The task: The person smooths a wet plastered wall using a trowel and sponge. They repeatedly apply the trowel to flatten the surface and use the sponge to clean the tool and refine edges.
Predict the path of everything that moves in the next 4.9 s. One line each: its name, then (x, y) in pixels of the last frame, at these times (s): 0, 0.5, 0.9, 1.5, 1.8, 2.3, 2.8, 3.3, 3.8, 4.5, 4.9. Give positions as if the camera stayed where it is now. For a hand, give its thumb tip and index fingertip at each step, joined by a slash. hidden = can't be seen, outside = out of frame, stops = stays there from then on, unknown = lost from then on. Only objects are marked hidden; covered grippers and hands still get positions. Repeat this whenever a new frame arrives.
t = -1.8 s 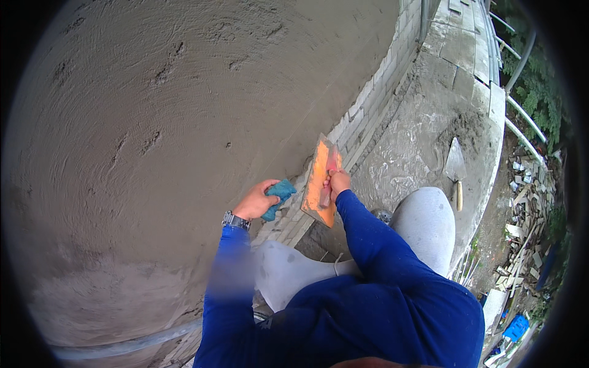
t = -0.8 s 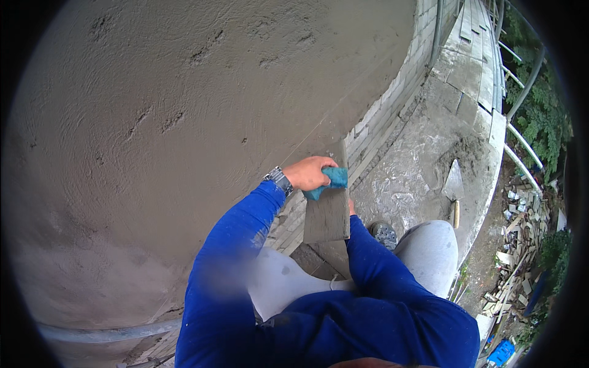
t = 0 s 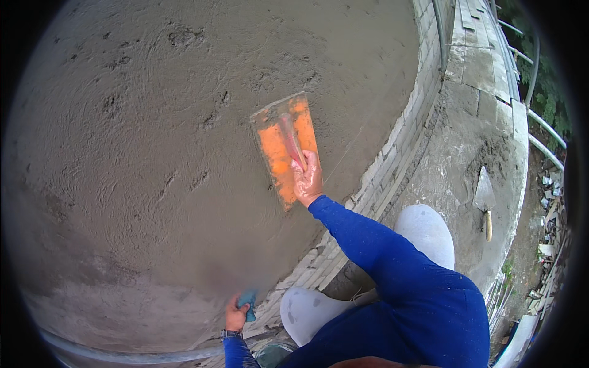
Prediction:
orange plastering float: (286, 149) (315, 101) (309, 85) (334, 86) (272, 133) (271, 146) (306, 140) (252, 176) (335, 146) (335, 154) (361, 139)
blue sponge: (247, 304) (237, 336) (230, 323) (230, 320) (234, 301) (229, 311) (235, 317) (250, 296) (244, 306) (264, 286) (263, 297)
left hand: (248, 305)/(241, 293) (238, 337)/(232, 328) (230, 327)/(221, 315) (230, 323)/(223, 313) (233, 309)/(224, 295) (227, 320)/(218, 305) (233, 323)/(225, 309) (246, 302)/(240, 285) (242, 308)/(237, 294) (259, 292)/(254, 277) (258, 300)/(254, 289)
right hand: (295, 160)/(301, 153) (315, 99)/(320, 95) (310, 89)/(313, 84) (334, 85)/(336, 82) (283, 142)/(287, 134) (285, 152)/(289, 146) (313, 131)/(315, 131) (263, 184)/(260, 175) (339, 143)/(340, 140) (340, 152)/(339, 153) (366, 136)/(365, 137)

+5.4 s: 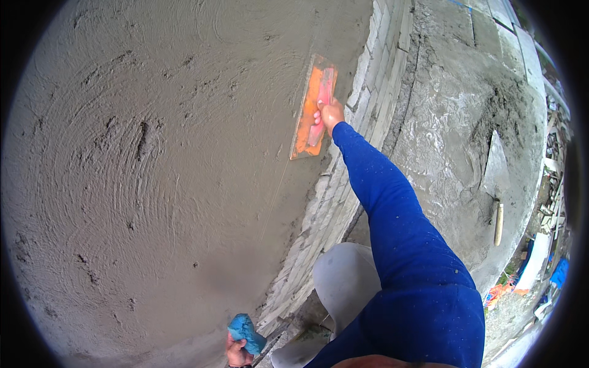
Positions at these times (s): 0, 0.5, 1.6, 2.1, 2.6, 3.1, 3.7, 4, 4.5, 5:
orange plastering float: (314, 109) (304, 113) (268, 137) (280, 196) (304, 187) (315, 170) (323, 162) (291, 186) (279, 199) (278, 204)
blue sponge: (247, 333) (251, 330) (259, 331) (270, 336) (276, 343) (272, 345) (273, 340) (275, 341) (289, 352) (291, 352)
left hand: (243, 342)/(240, 326) (247, 337)/(244, 319) (256, 339)/(252, 320) (267, 343)/(265, 326) (274, 350)/(270, 335) (270, 352)/(266, 337) (272, 346)/(268, 330) (274, 348)/(269, 332) (283, 350)/(279, 339) (283, 350)/(277, 335)
right hand: (315, 105)/(315, 106) (302, 112)/(303, 112) (271, 136)/(276, 133) (278, 196)/(279, 193) (303, 186)/(303, 186) (321, 157)/(319, 163) (326, 151)/(325, 156) (299, 175)/(298, 178) (288, 188)/(286, 189) (282, 202)/(283, 201)

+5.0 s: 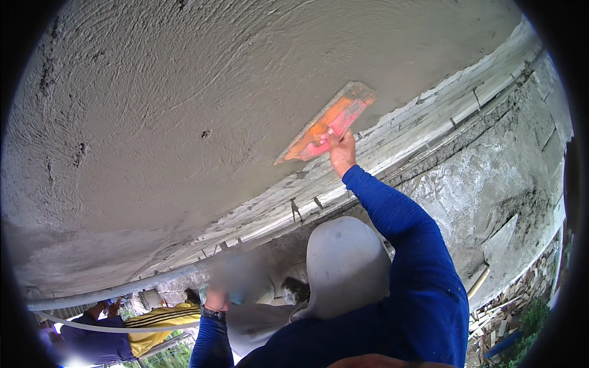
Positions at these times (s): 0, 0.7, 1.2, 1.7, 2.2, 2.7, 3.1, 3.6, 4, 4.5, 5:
orange plastering float: (327, 125) (314, 138) (372, 113) (402, 93) (399, 137) (492, 115) (528, 94) (484, 130) (470, 121) (460, 125) (432, 80)
blue sponge: (237, 293) (241, 290) (244, 268) (251, 258) (264, 256) (304, 231) (296, 215) (352, 179) (479, 117) (472, 99) (335, 229)
left hand: (230, 286)/(229, 265) (236, 288)/(237, 266) (241, 277)/(243, 253) (248, 267)/(251, 242) (260, 255)/(265, 229) (293, 236)/(309, 210) (294, 216)/(304, 201) (357, 180)/(359, 164) (475, 119)/(481, 107) (470, 106)/(468, 90) (353, 217)/(348, 206)
right hand: (333, 127)/(334, 126) (325, 137)/(322, 139) (383, 110)/(377, 112) (414, 93)/(407, 94) (411, 128)/(408, 135) (500, 105)/(500, 112) (545, 89)/(541, 96) (498, 132)/(494, 119) (477, 123)/(471, 115) (469, 125)/(461, 120) (439, 83)/(436, 86)

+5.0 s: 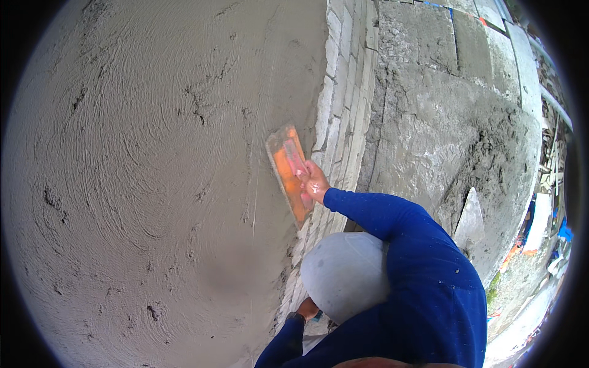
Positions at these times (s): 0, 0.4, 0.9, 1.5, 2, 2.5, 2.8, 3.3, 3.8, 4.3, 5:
orange plastering float: (292, 174) (290, 101) (253, 95) (259, 101) (222, 121) (240, 158) (271, 144) (281, 152) (277, 131) (280, 99) (275, 149)
blue sponge: (318, 315) (315, 310) (313, 303) (316, 302) (317, 304) (318, 309) (320, 304) (316, 304) (318, 307) stops
right hand: (298, 170)/(300, 170) (290, 98)/(293, 99) (258, 83)/(265, 83) (263, 87)/(268, 88) (227, 107)/(239, 101) (244, 147)/(254, 145) (272, 133)/(277, 131) (285, 142)/(291, 141) (282, 116)/(291, 114) (288, 80)/(298, 81) (281, 136)/(289, 131)

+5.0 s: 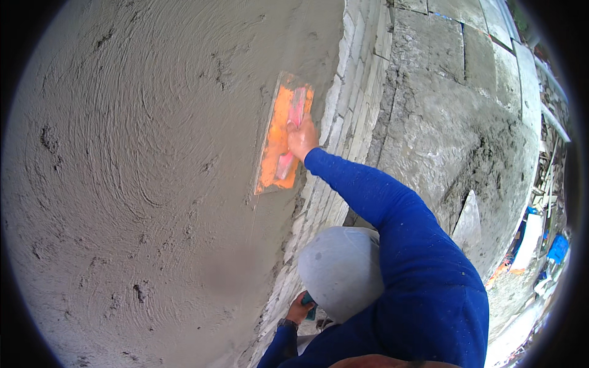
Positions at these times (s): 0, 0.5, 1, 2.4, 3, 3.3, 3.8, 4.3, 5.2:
orange plastering float: (284, 133) (287, 133) (300, 83) (317, 102) (318, 95) (287, 153) (325, 132) (345, 155) (343, 149)
blue sponge: (309, 305) (311, 306) (308, 301) (300, 308) (305, 309) (306, 304) (292, 281) (322, 147) (321, 141)
left hand: (314, 303)/(311, 292) (317, 303)/(314, 292) (318, 301)/(315, 289) (309, 303)/(305, 294) (313, 304)/(309, 296) (317, 297)/(315, 288) (300, 275)/(298, 263) (319, 158)/(319, 141) (320, 142)/(315, 126)
right hand: (292, 121)/(300, 118) (292, 122)/(296, 124) (302, 72)/(310, 74) (321, 92)/(321, 96) (320, 86)/(322, 88) (293, 141)/(297, 139) (330, 120)/(330, 123) (348, 139)/(345, 146) (348, 140)/(345, 132)

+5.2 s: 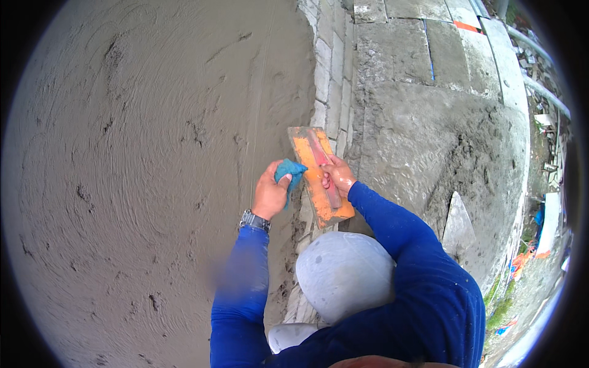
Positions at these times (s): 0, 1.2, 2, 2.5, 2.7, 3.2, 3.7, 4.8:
orange plastering float: (320, 175) (357, 156) (389, 144) (309, 156) (324, 159) (351, 160) (287, 166) (281, 185)
blue sponge: (290, 174) (333, 201) (315, 155) (301, 297) (299, 258) (324, 159) (296, 302) (308, 319)
left hand: (288, 175)/(283, 162) (338, 203)/(345, 191) (313, 148)/(307, 142) (308, 279)/(306, 271) (298, 259)/(300, 252) (322, 160)/(316, 147) (300, 297)/(298, 291) (311, 312)/(309, 305)
right hand: (323, 167)/(320, 159) (369, 151)/(355, 151) (398, 138)/(390, 131) (318, 149)/(315, 153) (332, 150)/(327, 153) (360, 151)/(352, 149) (295, 159)/(293, 163) (286, 182)/(285, 179)

